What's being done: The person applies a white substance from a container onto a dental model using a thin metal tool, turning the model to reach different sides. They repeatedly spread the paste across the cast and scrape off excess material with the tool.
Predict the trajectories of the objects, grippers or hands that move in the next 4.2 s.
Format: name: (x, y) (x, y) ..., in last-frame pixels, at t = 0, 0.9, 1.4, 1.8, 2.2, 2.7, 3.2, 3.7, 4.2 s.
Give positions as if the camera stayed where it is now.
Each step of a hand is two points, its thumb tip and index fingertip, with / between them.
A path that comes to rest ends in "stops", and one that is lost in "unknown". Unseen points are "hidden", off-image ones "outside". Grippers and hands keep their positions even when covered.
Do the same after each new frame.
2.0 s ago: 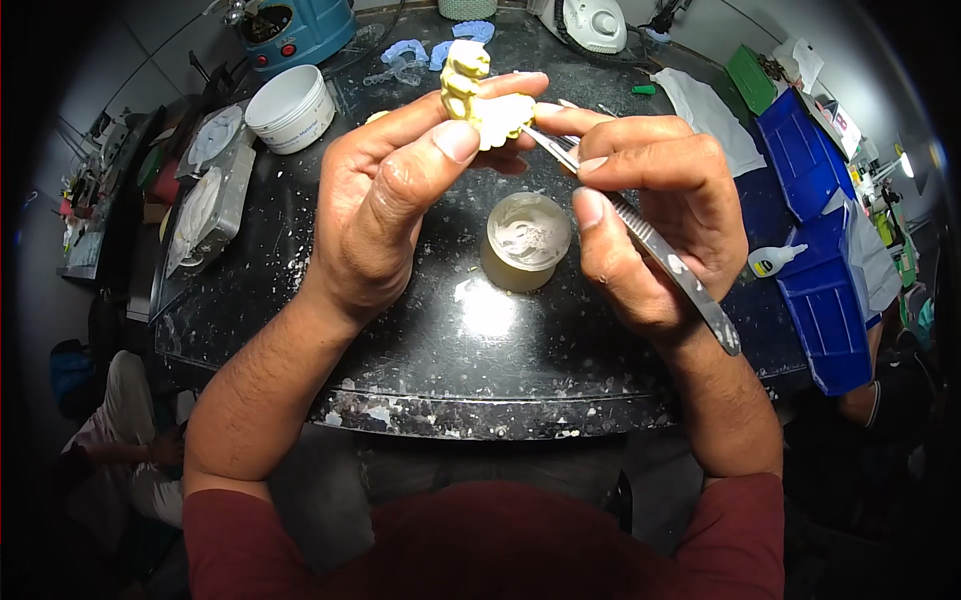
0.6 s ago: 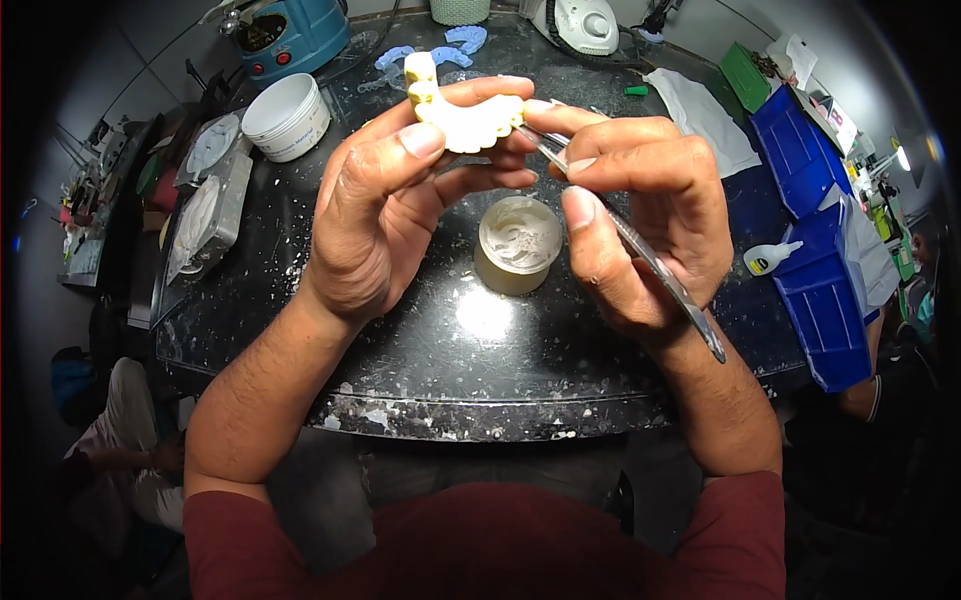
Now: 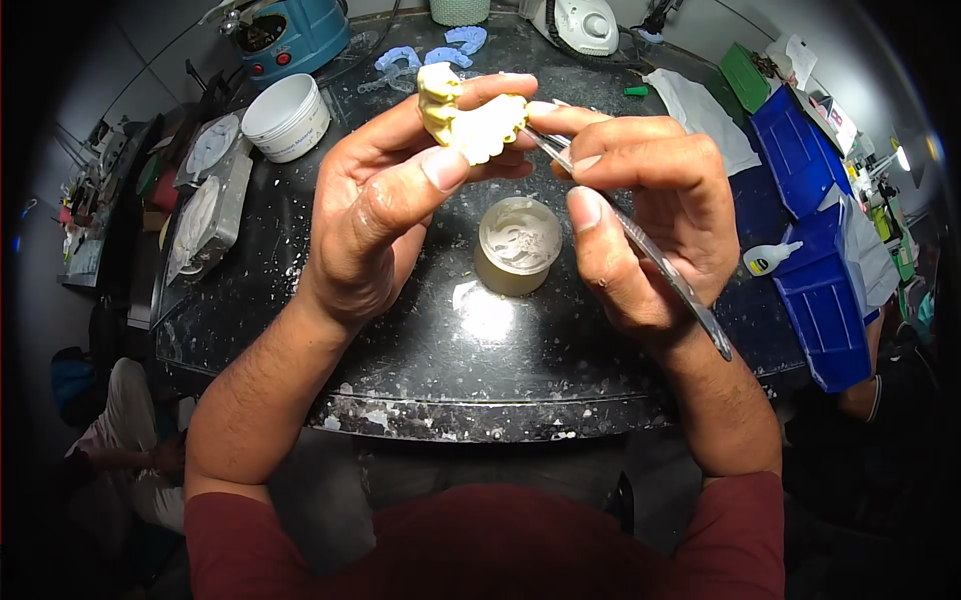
yellow dental model: (471, 127) (476, 125) (477, 122) (478, 120) (477, 121) (472, 127) (473, 126) (479, 122) (479, 145)
metal scalpel: (632, 231) (630, 232) (630, 234) (626, 233) (629, 234) (634, 232) (636, 230) (638, 230) (643, 209)
left hand: (437, 162)/(501, 96) (450, 158)/(508, 86) (457, 154)/(506, 87) (458, 153)/(502, 88) (461, 156)/(506, 90) (452, 160)/(509, 90) (448, 157)/(506, 87) (465, 149)/(501, 84) (428, 132)/(516, 119)
right hand: (585, 201)/(596, 168) (585, 206)/(591, 177) (587, 206)/(591, 177) (580, 206)/(586, 176) (576, 206)/(582, 175) (587, 202)/(598, 168) (582, 200)/(592, 168) (577, 207)/(589, 174) (540, 199)/(583, 177)

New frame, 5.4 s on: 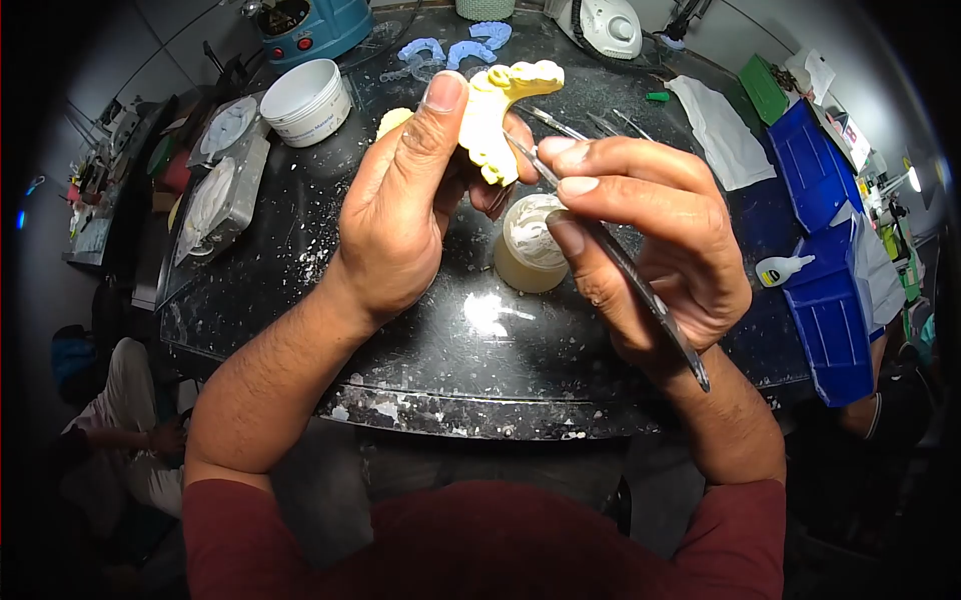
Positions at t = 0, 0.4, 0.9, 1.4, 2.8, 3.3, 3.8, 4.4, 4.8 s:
yellow dental model: (485, 111) (491, 119) (494, 126) (494, 127) (499, 149) (499, 149) (497, 149) (497, 148) (481, 108)
metal scalpel: (611, 250) (619, 270) (628, 267) (622, 272) (622, 270) (626, 266) (627, 262) (637, 268) (635, 239)
left hand: (422, 73)/(531, 151) (418, 88)/(526, 144) (430, 90)/(535, 154) (427, 108)/(532, 132) (453, 161)/(525, 91) (452, 158)/(525, 99) (434, 125)/(538, 131) (427, 106)/(530, 153) (398, 76)/(515, 120)
right hand: (567, 226)/(584, 191) (568, 234)/(580, 206) (577, 237)/(586, 213) (571, 244)/(581, 219) (579, 255)/(580, 232) (575, 246)/(583, 224) (567, 248)/(588, 223) (590, 261)/(586, 233) (584, 223)/(601, 185)

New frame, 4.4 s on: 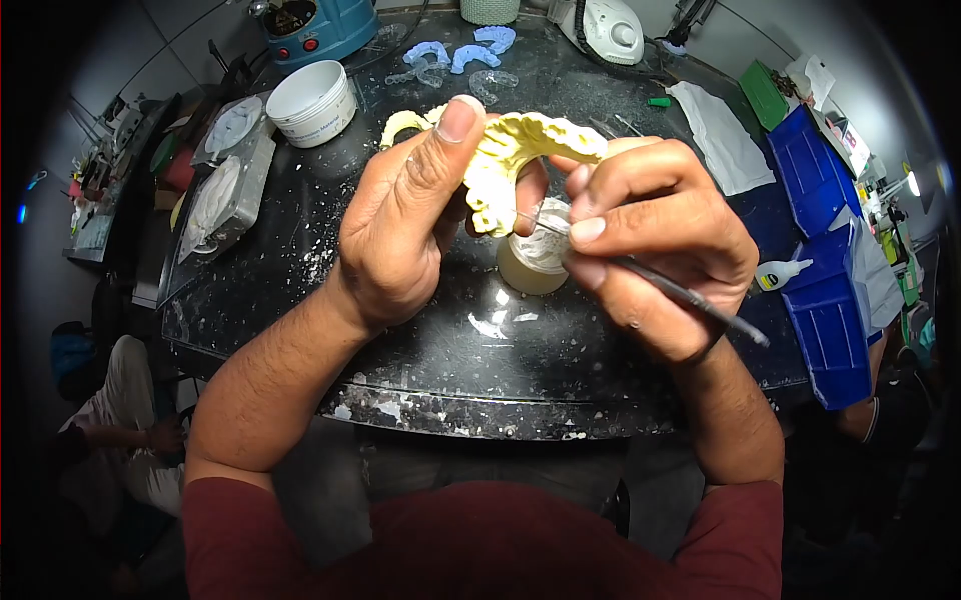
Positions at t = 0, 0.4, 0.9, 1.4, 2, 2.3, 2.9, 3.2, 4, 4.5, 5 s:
yellow dental model: (505, 153) (490, 114) (499, 115) (498, 119) (502, 125) (503, 133) (507, 137) (506, 136) (507, 139) (508, 150) (513, 151)
metal scalpel: (640, 270) (637, 242) (632, 273) (630, 270) (635, 265) (642, 252) (650, 230) (641, 233) (630, 249) (633, 258) (644, 254)
left hand: (438, 110)/(536, 158) (410, 80)/(523, 126) (428, 92)/(524, 114) (433, 90)/(526, 113) (447, 95)/(532, 126) (443, 97)/(529, 131) (447, 101)/(527, 129) (447, 110)/(530, 121) (445, 105)/(536, 130) (454, 108)/(536, 145) (458, 110)/(535, 151)
right hand: (594, 264)/(591, 236) (588, 227)/(606, 190) (580, 242)/(598, 219) (582, 242)/(593, 219) (585, 247)/(593, 220) (594, 241)/(595, 208) (586, 239)/(603, 201) (583, 242)/(594, 209) (577, 243)/(570, 228) (600, 256)/(571, 241) (599, 257)/(579, 236)

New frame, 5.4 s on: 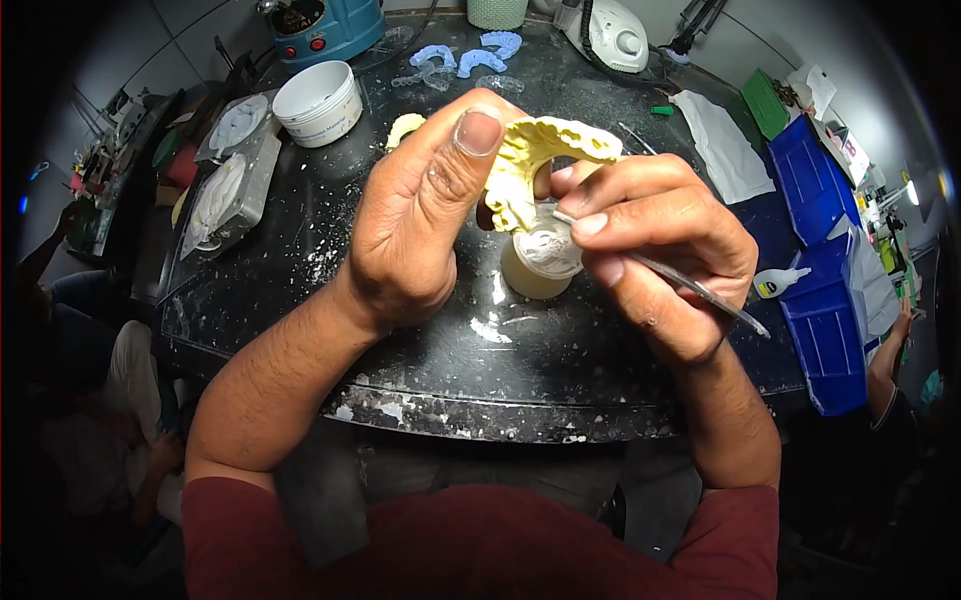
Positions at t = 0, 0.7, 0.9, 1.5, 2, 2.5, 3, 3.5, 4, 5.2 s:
yellow dental model: (521, 153) (514, 132) (510, 130) (509, 116) (534, 127) (539, 130) (541, 131) (544, 134) (548, 138) (478, 106)
metal scalpel: (644, 259) (640, 263) (633, 276) (658, 235) (676, 256) (677, 264) (678, 262) (678, 260) (676, 261) (744, 247)
left hand: (471, 116)/(545, 149) (460, 96)/(541, 135) (455, 94)/(535, 133) (454, 95)/(529, 120) (518, 155)/(517, 84) (530, 174)/(521, 85) (526, 171)/(521, 83) (542, 185)/(530, 88) (542, 192)/(528, 93) (436, 81)/(508, 115)
right hand: (603, 260)/(587, 239) (594, 255)/(588, 228) (590, 257)/(580, 234) (629, 225)/(627, 184) (627, 219)/(651, 194) (621, 230)/(650, 210) (621, 223)/(648, 204) (628, 221)/(646, 196) (624, 227)/(640, 205) (712, 193)/(642, 179)

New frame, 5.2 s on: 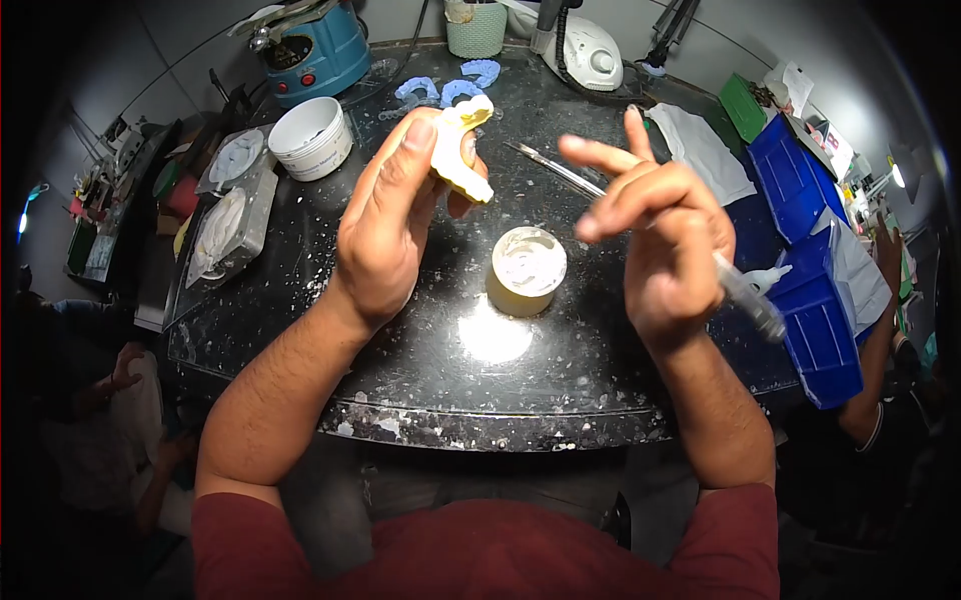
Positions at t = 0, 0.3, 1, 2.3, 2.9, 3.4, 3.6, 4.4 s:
yellow dental model: (449, 145) (421, 145) (434, 154) (516, 132) (532, 130) (535, 127) (536, 128) (537, 136)
metal scalpel: (703, 252) (660, 145) (660, 165) (634, 197) (651, 192) stops
left hand: (410, 127)/(478, 150) (388, 110)/(424, 172) (404, 110)/(438, 183) (441, 125)/(528, 141) (466, 159)/(509, 117) (479, 163)/(519, 112) (479, 164)/(520, 111) (485, 175)/(521, 121)
right hand: (670, 204)/(601, 199) (641, 147)/(615, 140) (684, 141)/(608, 125) (575, 187)/(584, 159) (586, 173)/(596, 152) (588, 175)/(599, 144) (587, 180)/(599, 142) (586, 184)/(603, 146)

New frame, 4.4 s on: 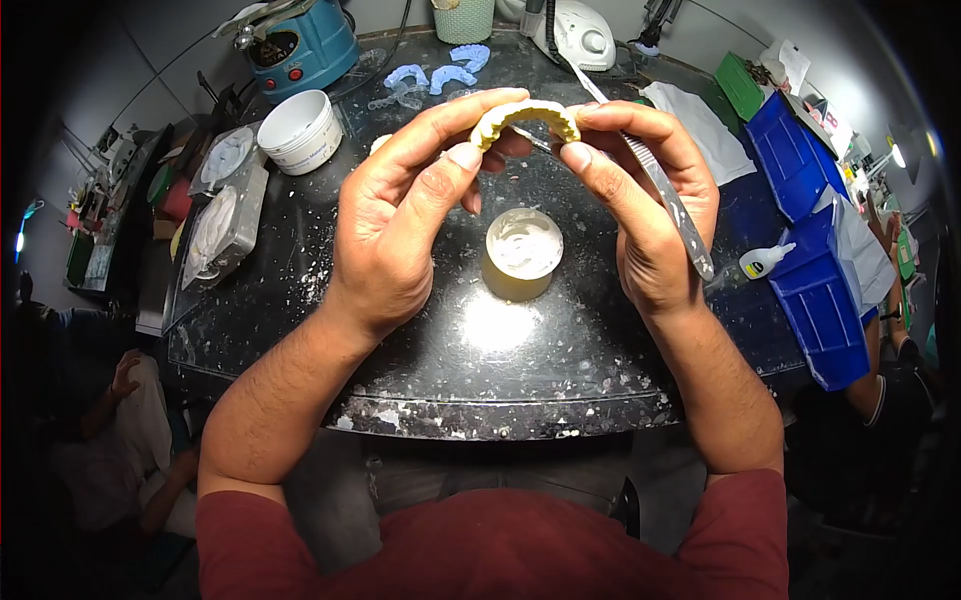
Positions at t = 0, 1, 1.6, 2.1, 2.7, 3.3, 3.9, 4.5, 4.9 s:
yellow dental model: (524, 111) (524, 114) (523, 113) (532, 183) (535, 185) (491, 166) (496, 188) stops
metal scalpel: (650, 163) (650, 167) (644, 164) (602, 185) (624, 155) (585, 165) stops
left hand: (469, 153)/(506, 97) (468, 159)/(503, 92) (482, 167)/(510, 91) (529, 242)/(516, 112) (520, 227)/(519, 161) (510, 191)/(505, 156) (512, 210)/(504, 173) stops
right hand: (577, 159)/(594, 119) (578, 160)/(593, 121) (578, 153)/(584, 117) (554, 174)/(524, 147) (615, 127)/(572, 99) (552, 174)/(536, 174) (545, 181)/(533, 180) (553, 177)/(544, 185) (552, 180)/(541, 187)

